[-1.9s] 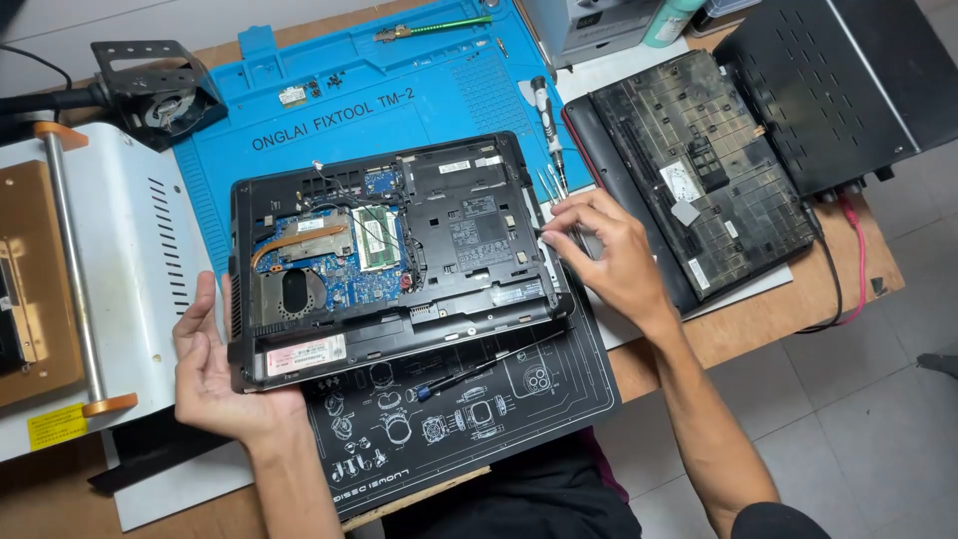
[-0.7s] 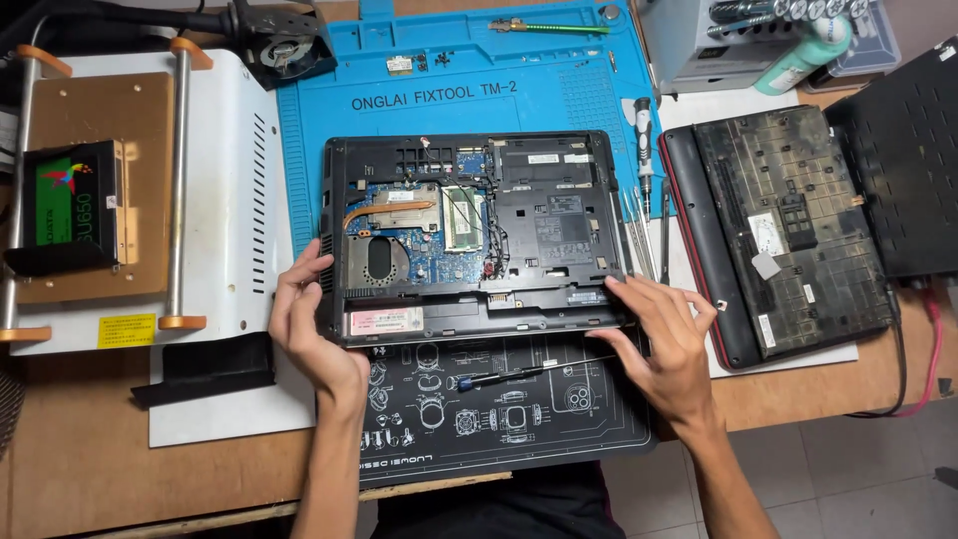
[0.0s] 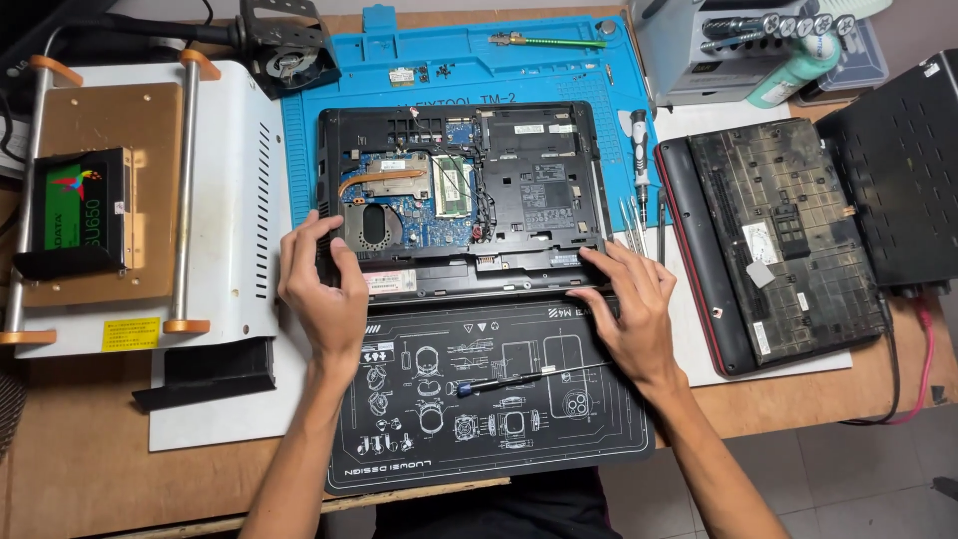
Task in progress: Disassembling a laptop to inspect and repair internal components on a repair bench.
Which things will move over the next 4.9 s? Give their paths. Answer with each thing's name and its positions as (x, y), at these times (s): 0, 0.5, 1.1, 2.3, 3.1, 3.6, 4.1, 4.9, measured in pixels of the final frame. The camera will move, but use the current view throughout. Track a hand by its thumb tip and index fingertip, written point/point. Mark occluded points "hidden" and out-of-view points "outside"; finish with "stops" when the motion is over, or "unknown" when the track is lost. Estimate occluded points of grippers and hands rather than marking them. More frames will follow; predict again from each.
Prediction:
left hand: (333, 242)/(342, 224) (338, 247)/(348, 231) (366, 258)/(375, 244) (420, 280)/(430, 257) (483, 277)/(492, 251) (491, 288)/(503, 260) (510, 320)/(518, 291) (505, 303)/(504, 292)
right hand: (572, 289)/(584, 254) (576, 287)/(586, 260) (570, 290)/(585, 258) (556, 297)/(583, 260) (629, 158)/(616, 155) (667, 157)/(656, 149) (665, 166)/(654, 154) (718, 158)/(711, 150)

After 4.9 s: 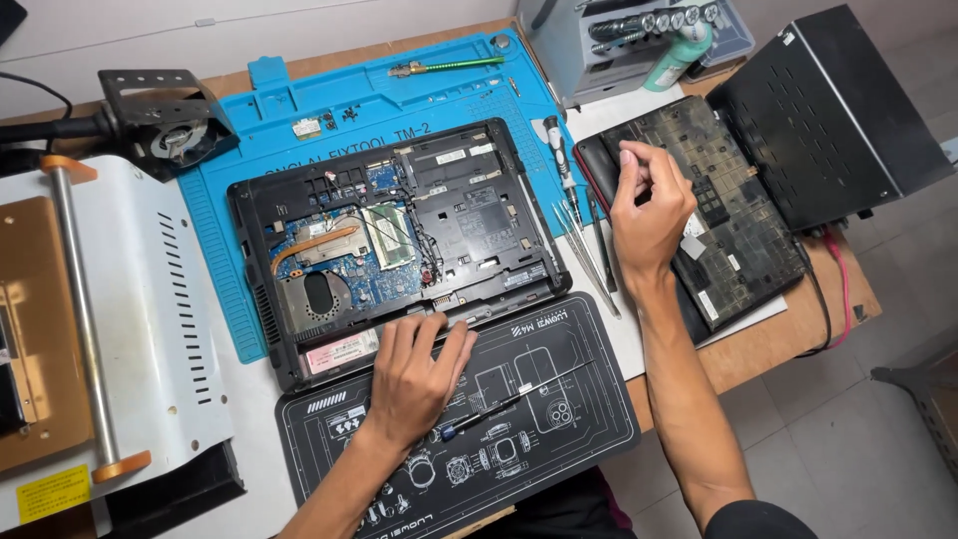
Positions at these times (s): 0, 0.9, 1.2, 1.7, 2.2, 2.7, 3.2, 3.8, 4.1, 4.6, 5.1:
long black screwdriver with blue cap: (503, 404) (503, 404) (503, 404) (503, 404) (503, 404) (492, 398) (480, 391) (478, 259) (513, 202) (504, 208) (494, 214)
left hand: (465, 336)/(461, 325) (457, 329)/(460, 325) (417, 353)/(404, 332) (363, 366)/(350, 363) (365, 367)/(361, 358) (379, 374)/(359, 361) (348, 369)/(344, 362) (320, 363)/(328, 360) (334, 363)/(338, 362) stops
right hand: (629, 154)/(622, 148) (525, 215)/(517, 213) (517, 238)/(501, 236) (401, 356)/(387, 347) (397, 354)/(388, 352) (432, 451)/(438, 412) (439, 411)/(430, 399) (505, 285)/(516, 273) (482, 268)/(510, 234) (475, 268)/(492, 235) (466, 282)/(479, 248)

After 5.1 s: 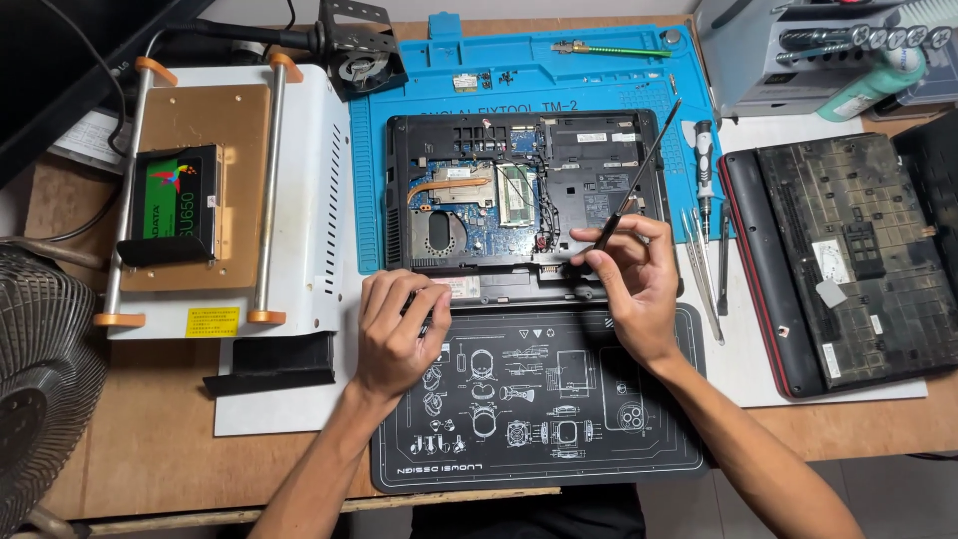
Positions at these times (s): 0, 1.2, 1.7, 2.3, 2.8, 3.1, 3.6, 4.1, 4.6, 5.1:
green and black ADATA SSD: (172, 204) (181, 179) (193, 189) (421, 165) (385, 162) (405, 177) (400, 171) (418, 175) (426, 180) (429, 186)
long black screwdriver with blue cap: (626, 199) (612, 217) (598, 223) (603, 221) (533, 112) (488, 93) (560, 144) (550, 232) (543, 239) (541, 242)
left hand: (445, 290)/(446, 293) (187, 196)/(140, 170) (232, 199)/(171, 188) (423, 158)/(405, 137) (365, 165)/(352, 133) (384, 179)/(356, 156) (391, 186)/(416, 166) (429, 187)/(433, 170) (444, 196)/(444, 190) (439, 193)/(446, 199)
right hand: (589, 252)/(612, 222) (586, 263)/(600, 239) (581, 266)/(596, 242) (589, 260)/(603, 241) (565, 131)/(563, 122) (498, 99)/(503, 88) (583, 166)/(573, 150) (584, 250)/(581, 239) (579, 254)/(574, 244) (577, 256)/(571, 246)

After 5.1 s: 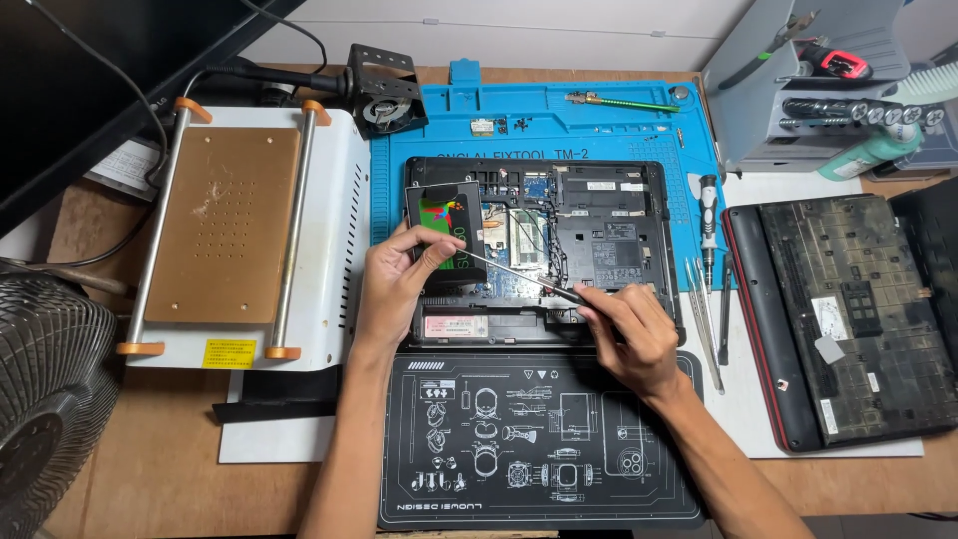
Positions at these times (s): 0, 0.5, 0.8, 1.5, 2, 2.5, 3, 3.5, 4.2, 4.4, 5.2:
green and black ADATA SSD: (445, 231) (447, 232) (447, 234) (428, 232) (435, 243) stops
long black screwdriver with blue cap: (549, 287) (554, 284) (554, 284) (570, 280) (569, 291) (563, 290) stops
left hand: (455, 241)/(462, 246) (459, 243)/(464, 247) (459, 246)/(464, 246) (425, 229)/(428, 220) (438, 240)/(440, 233) (432, 236)/(441, 234) (432, 240)/(441, 244) (431, 239)/(443, 247) (429, 239)/(440, 234) (422, 235)/(430, 225) (434, 241)/(422, 198)
right hand: (584, 304)/(579, 294) (587, 301)/(579, 291) (591, 299)/(583, 289) (623, 290)/(620, 278) (616, 290)/(610, 284) (607, 293)/(599, 285) (594, 297)/(596, 297) (585, 304)/(595, 293) (591, 293)/(596, 288) (586, 298)/(590, 292) (579, 297)/(578, 289)

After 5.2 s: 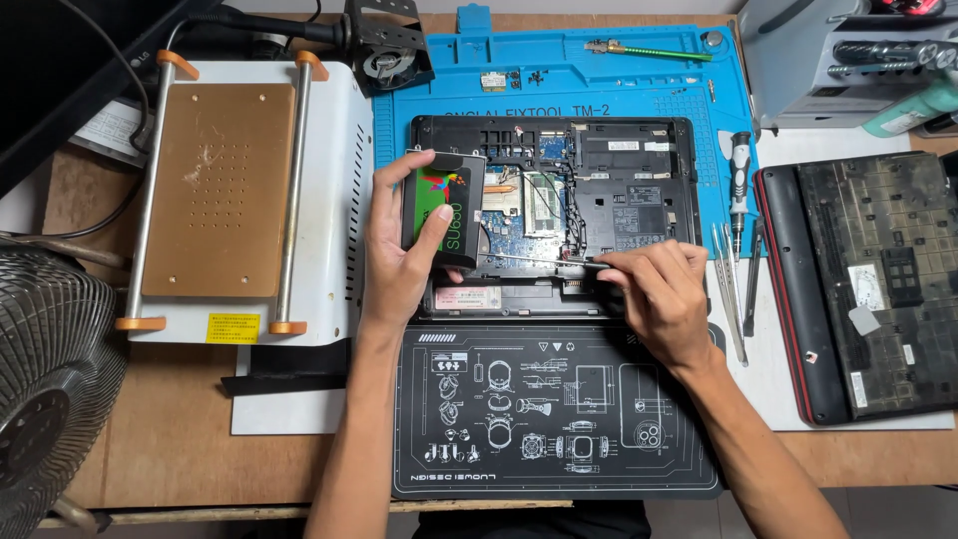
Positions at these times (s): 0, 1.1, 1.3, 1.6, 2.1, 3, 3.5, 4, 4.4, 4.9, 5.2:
green and black ADATA SSD: (443, 210) (443, 200) (447, 209) (505, 238) (643, 155) (634, 143) (631, 145) stops
long black screwdriver with blue cap: (575, 264) (557, 384) (564, 388) (576, 380) (579, 367) stops
left hand: (444, 206)/(430, 159) (446, 202)/(419, 170) (449, 197)/(433, 168) (524, 226)/(520, 191) (683, 132)/(662, 118) (590, 137)/(608, 102) (590, 148)/(601, 118) (589, 150)/(615, 127) (552, 153)/(583, 134) (563, 144)/(590, 145) (582, 137)/(590, 147)
right hand: (600, 266)/(598, 257) (538, 347)/(554, 344) (544, 339)/(561, 343) (583, 308)/(588, 313) (685, 127)/(704, 118) (684, 142)/(685, 144) (682, 140)/(691, 148) (680, 142)/(687, 152) (656, 144)/(652, 148) (678, 143)/(687, 152) (675, 145)/(663, 155)

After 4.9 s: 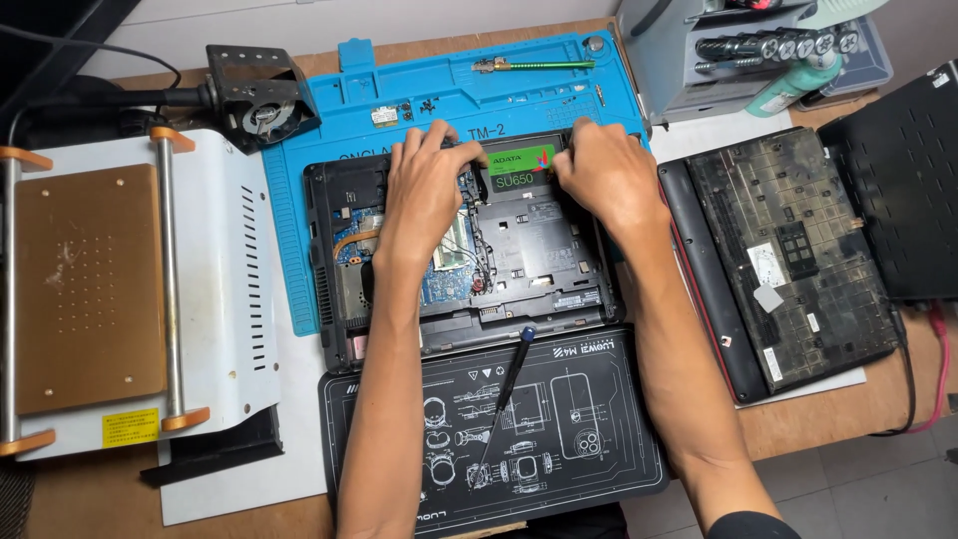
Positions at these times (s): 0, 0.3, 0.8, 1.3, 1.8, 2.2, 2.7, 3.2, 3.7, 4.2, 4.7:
thin black pry tool: (666, 266) (666, 266) (666, 266) (666, 266) (666, 266) (666, 266) (666, 266) (666, 266) (665, 269) (641, 259) (579, 234)
thin antenna wires: (449, 235) (449, 235) (449, 235) (449, 235) (449, 235) (449, 235) (443, 236) (532, 320) (458, 219) (472, 257) (536, 312)
left hand: (456, 174)/(481, 171) (470, 165)/(480, 175) (450, 171)/(469, 146) (455, 180)/(471, 149) (423, 134)/(440, 109) (400, 119)/(410, 99) (401, 116)/(411, 103) (422, 114)/(432, 105) (447, 138)/(440, 168) (500, 246)/(488, 267) (546, 258)/(532, 287)
right hand: (569, 155)/(581, 161) (568, 156)/(561, 165) (571, 162)/(555, 169) (552, 157)/(554, 174) (520, 268)/(509, 275) (520, 296)/(518, 292) (477, 277)/(474, 220) (513, 289)/(487, 272) (662, 258)/(679, 236) (630, 213)/(623, 200) (537, 240)/(518, 226)

